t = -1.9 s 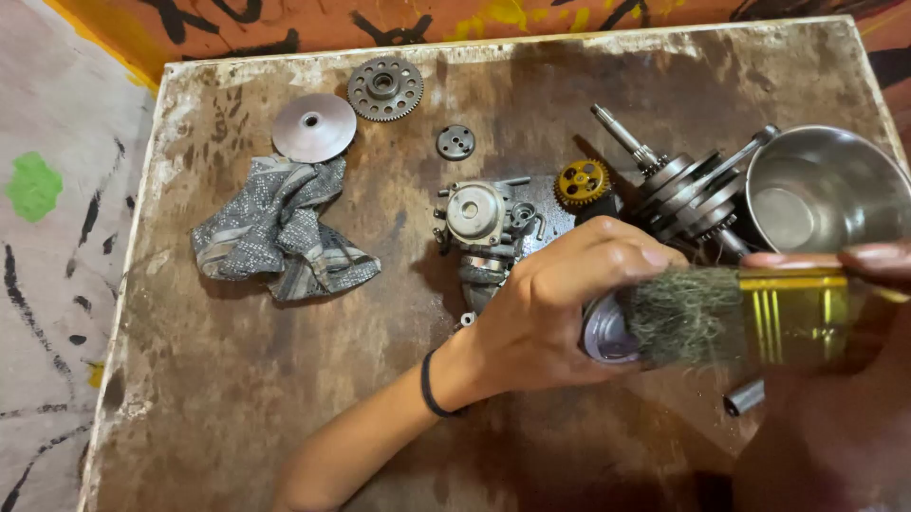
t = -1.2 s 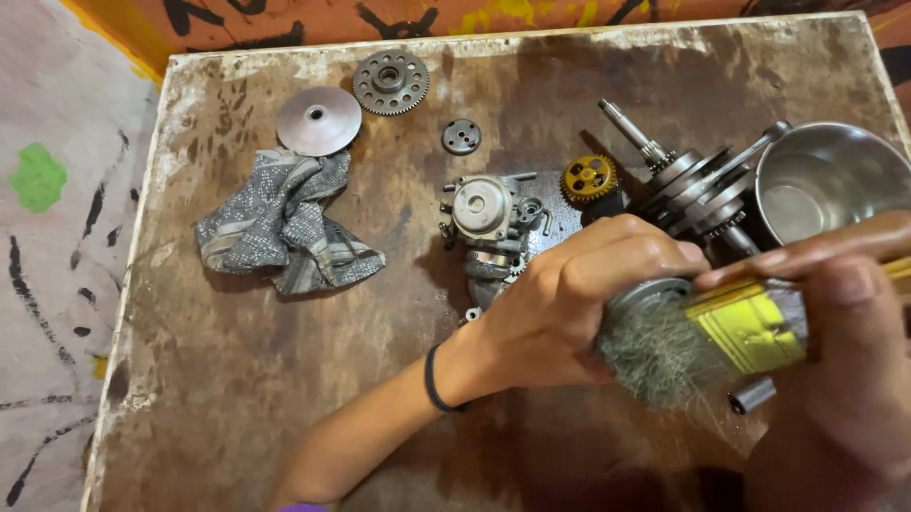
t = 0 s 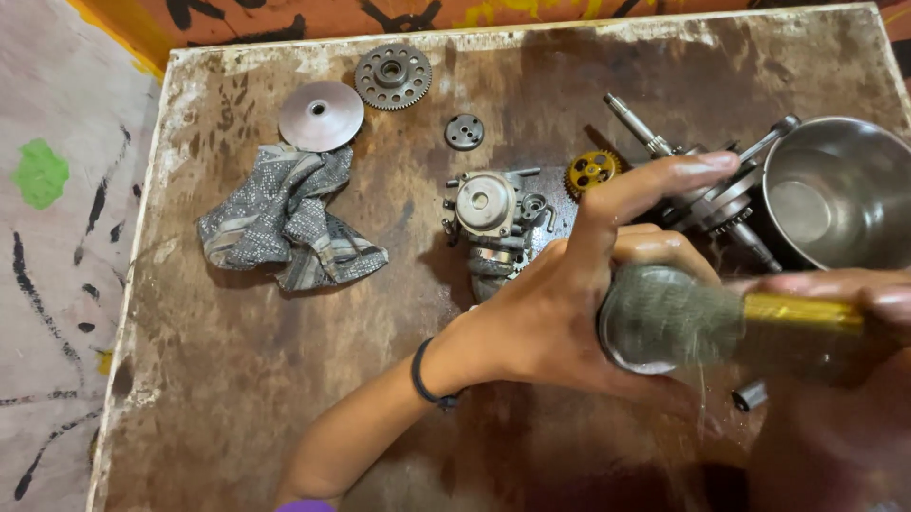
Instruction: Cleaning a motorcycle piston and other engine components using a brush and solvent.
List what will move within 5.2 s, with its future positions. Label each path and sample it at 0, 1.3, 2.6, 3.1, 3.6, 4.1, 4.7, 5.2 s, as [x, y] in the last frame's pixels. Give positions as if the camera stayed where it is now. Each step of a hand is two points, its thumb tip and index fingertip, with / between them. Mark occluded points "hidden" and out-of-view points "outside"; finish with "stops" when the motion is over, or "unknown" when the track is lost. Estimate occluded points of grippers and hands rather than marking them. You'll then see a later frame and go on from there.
silver metal piston: [626, 321] [656, 333] [601, 281] [556, 203] [602, 269] [583, 196] [562, 195] [594, 243]
paintbrush with gold ferrule and wooden handle: [809, 330] [733, 419] outside [830, 279] [762, 252] [807, 198] [647, 337] [704, 342]
left hand: [689, 411]/[645, 201] [669, 329]/[709, 248] [667, 311]/[610, 165] [621, 305]/[502, 27] [629, 329]/[596, 97] [652, 254]/[600, 169] [593, 228]/[590, 153] [590, 249]/[619, 194]
right hand: [806, 295]/[848, 289] [767, 468]/[714, 382] outside/[883, 261] [736, 288]/[713, 250] [663, 310]/[659, 284] [719, 232]/[713, 206] [607, 349]/[605, 280] [754, 333]/[747, 294]

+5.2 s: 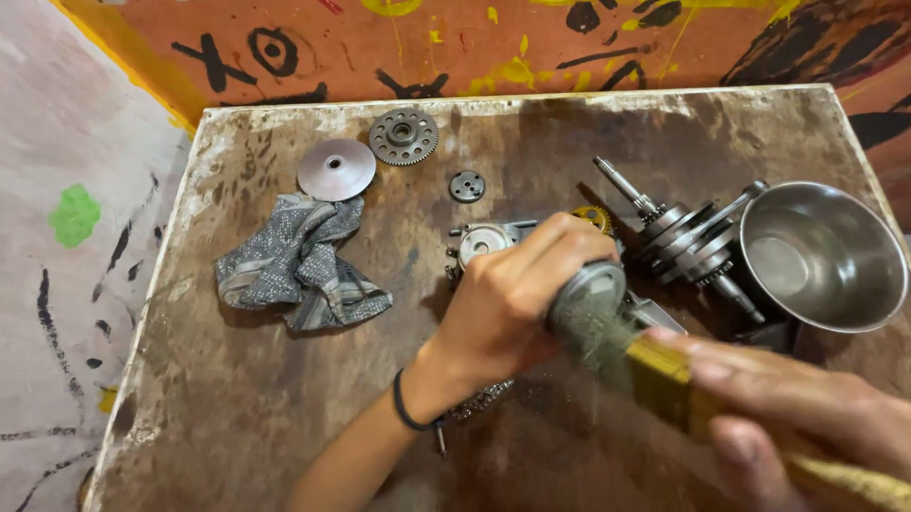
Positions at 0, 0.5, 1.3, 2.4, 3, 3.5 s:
silver metal piston: [587, 297] [574, 309] [608, 301] [570, 296] [504, 232] [501, 225]
paintbrush with gold ferrule and wooden handle: [690, 394] [719, 343] [662, 396] hidden [823, 258] [820, 257]
left hand: [583, 302]/[607, 254] [590, 303]/[598, 246] [600, 294]/[611, 266] [625, 311]/[587, 252] [435, 190]/[555, 244] [419, 188]/[537, 241]
right hand: [735, 386]/[727, 349] [745, 381]/[733, 338] [711, 428]/[706, 379] unknown

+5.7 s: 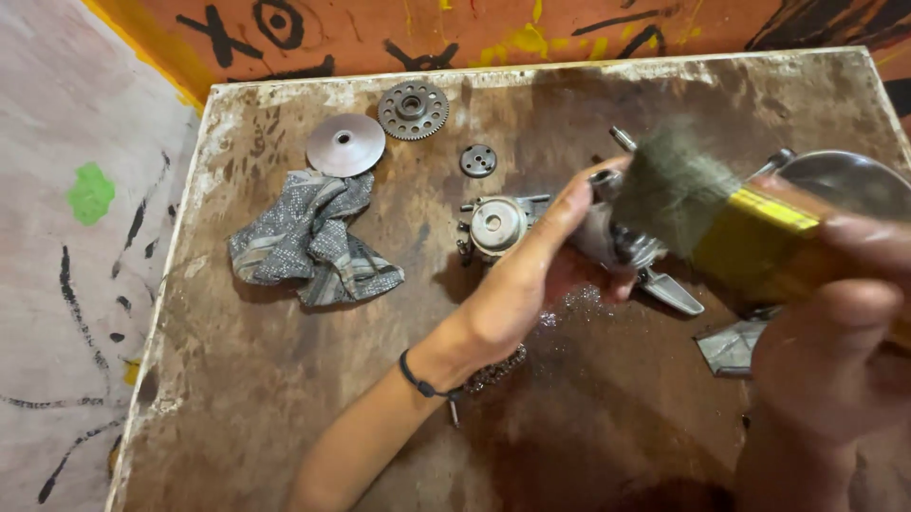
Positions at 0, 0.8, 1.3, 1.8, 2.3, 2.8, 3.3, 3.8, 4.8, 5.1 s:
silver metal piston: [609, 228] [574, 244] [571, 232] [541, 193] [601, 215] [603, 199] [598, 203] [585, 216] [587, 237] [593, 227]
paintbrush with gold ferrule and wooden handle: hidden [718, 281] [748, 285] [741, 332] [760, 289] [767, 266] [753, 286] [782, 282] [775, 314] [755, 308]
left hand: [575, 186]/[640, 172] [524, 183]/[591, 199] [504, 176]/[577, 202] [461, 136]/[561, 180] [570, 206]/[611, 185] [581, 199]/[594, 154] [574, 193]/[582, 160] [559, 186]/[572, 166] [584, 285]/[587, 192] [523, 246]/[558, 212]

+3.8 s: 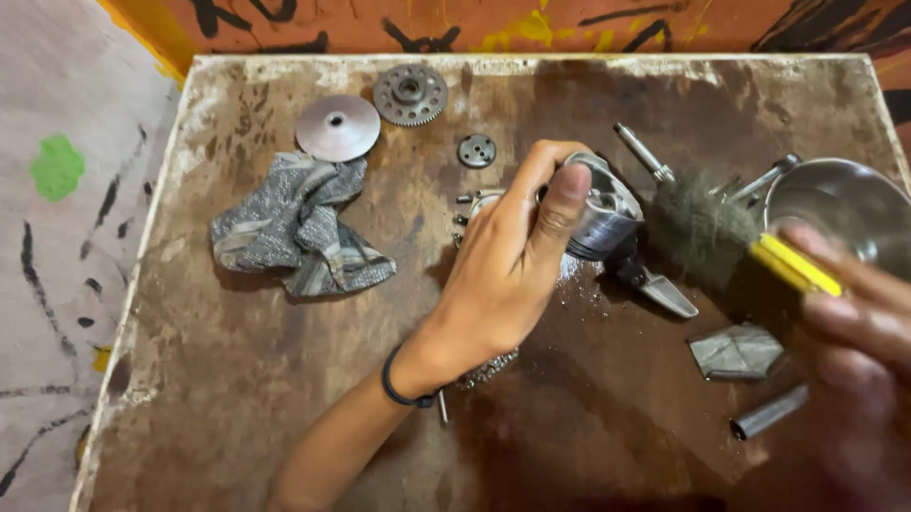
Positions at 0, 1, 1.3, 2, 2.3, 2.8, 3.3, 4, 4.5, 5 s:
silver metal piston: [599, 210] [599, 233] [603, 223] [588, 222] [592, 233] [581, 238] [585, 259] [586, 263] [572, 257] [580, 249]
paintbrush with gold ferrule and wooden handle: [797, 284] [786, 316] [765, 309] [758, 316] [763, 333] [743, 325] [744, 301] [729, 305] [724, 329] [698, 335]
left hand: [577, 178]/[584, 159] [593, 281]/[601, 186] [529, 240]/[569, 206] [591, 243]/[559, 207] [580, 250]/[562, 203] [566, 274]/[606, 147] [611, 304]/[601, 153] [599, 296]/[602, 207] [538, 279]/[608, 205] [531, 267]/[614, 195]
right hand: [808, 346]/[783, 304] [862, 353]/[800, 317] [860, 335]/[805, 299] [858, 332]/[800, 292] [866, 328]/[812, 302] [821, 358]/[787, 317] [812, 334]/[780, 303] [768, 331]/[750, 298] [747, 371]/[736, 335] [722, 383]/[703, 346]

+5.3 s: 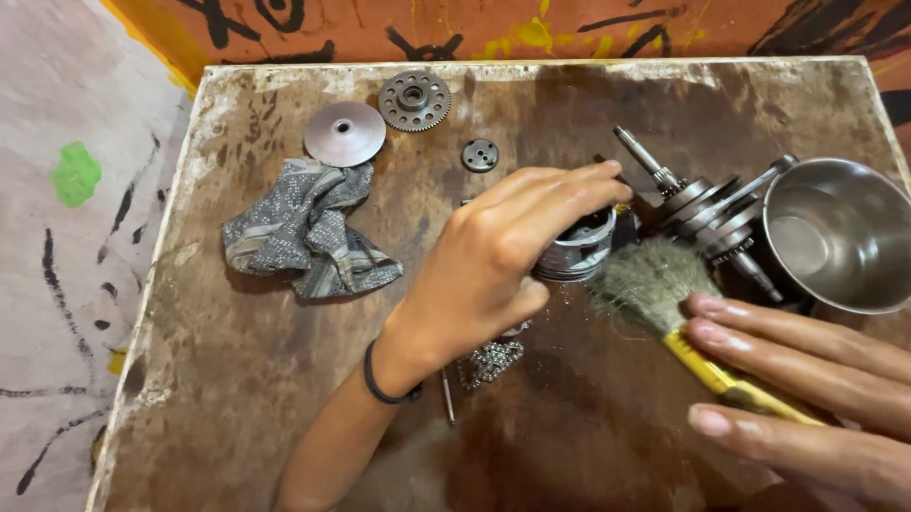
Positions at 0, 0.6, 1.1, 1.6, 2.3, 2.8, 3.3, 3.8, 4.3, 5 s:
silver metal piston: [578, 246] [572, 236] [575, 247] [565, 250] [582, 270] [572, 249] [563, 257] [570, 252] [569, 234] [577, 232]
paintbrush with gold ferrule and wooden handle: [719, 373] [680, 346] [692, 369] [702, 329] [739, 321] [694, 348] [703, 343] [707, 338] [666, 322] [691, 315]
left hand: [525, 261]/[617, 187] [540, 229]/[607, 185] [548, 268]/[603, 195] [546, 267]/[598, 201] [566, 285]/[621, 207] [577, 257]/[606, 199] [558, 279]/[602, 203] [548, 283]/[593, 185] [540, 251]/[572, 171] [549, 253]/[577, 190]
right hand: [722, 467]/[697, 404] [688, 388]/[659, 337] [726, 407]/[692, 364] [733, 362]/[705, 321] [797, 389]/[751, 340] [717, 411]/[697, 369] [729, 377]/[709, 347] [734, 367]/[717, 337] [659, 355]/[659, 324] [672, 365]/[669, 337]

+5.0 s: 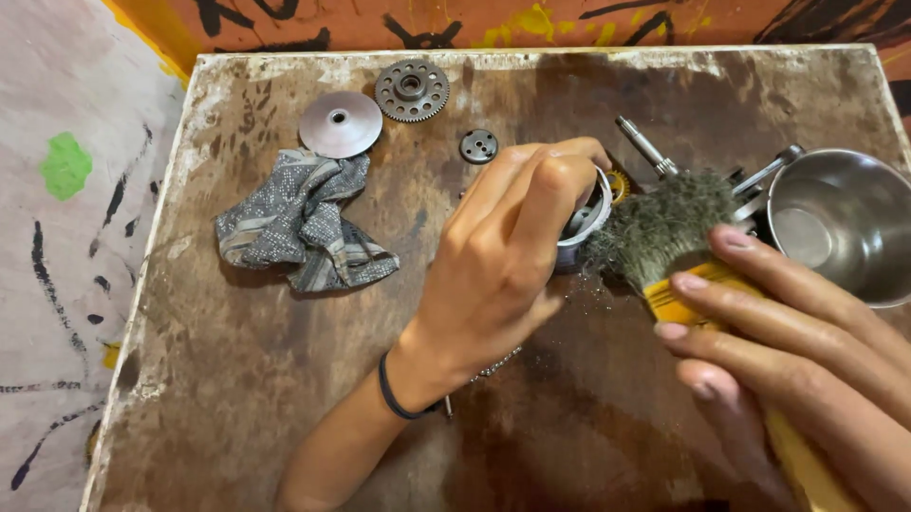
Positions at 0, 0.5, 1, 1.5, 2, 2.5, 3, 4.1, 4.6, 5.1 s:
silver metal piston: [584, 220] [582, 233] [578, 236] [591, 230] [578, 230] [585, 233] [597, 258] [607, 239] [600, 200] [598, 202]
paintbrush with gold ferrule and wooden handle: [702, 307] [730, 296] [720, 295] [733, 305] [743, 334] [733, 309] [768, 311] [790, 330] [725, 301] [713, 315]
left hand: [552, 242]/[585, 175] [574, 258]/[594, 185] [590, 265]/[564, 188] [595, 272]/[584, 193] [575, 277]/[552, 192] [579, 272]/[573, 185] [592, 292]/[581, 222] [570, 264]/[577, 225] [546, 222]/[575, 205] [545, 227]/[569, 208]
right hand: [680, 359]/[678, 330] [791, 355]/[753, 328] [752, 366]/[737, 328] [775, 397]/[737, 354] [810, 434]/[762, 364] [792, 400]/[745, 353] [881, 415]/[803, 368] [846, 405]/[824, 374] [810, 333]/[739, 305] [827, 348]/[745, 317]

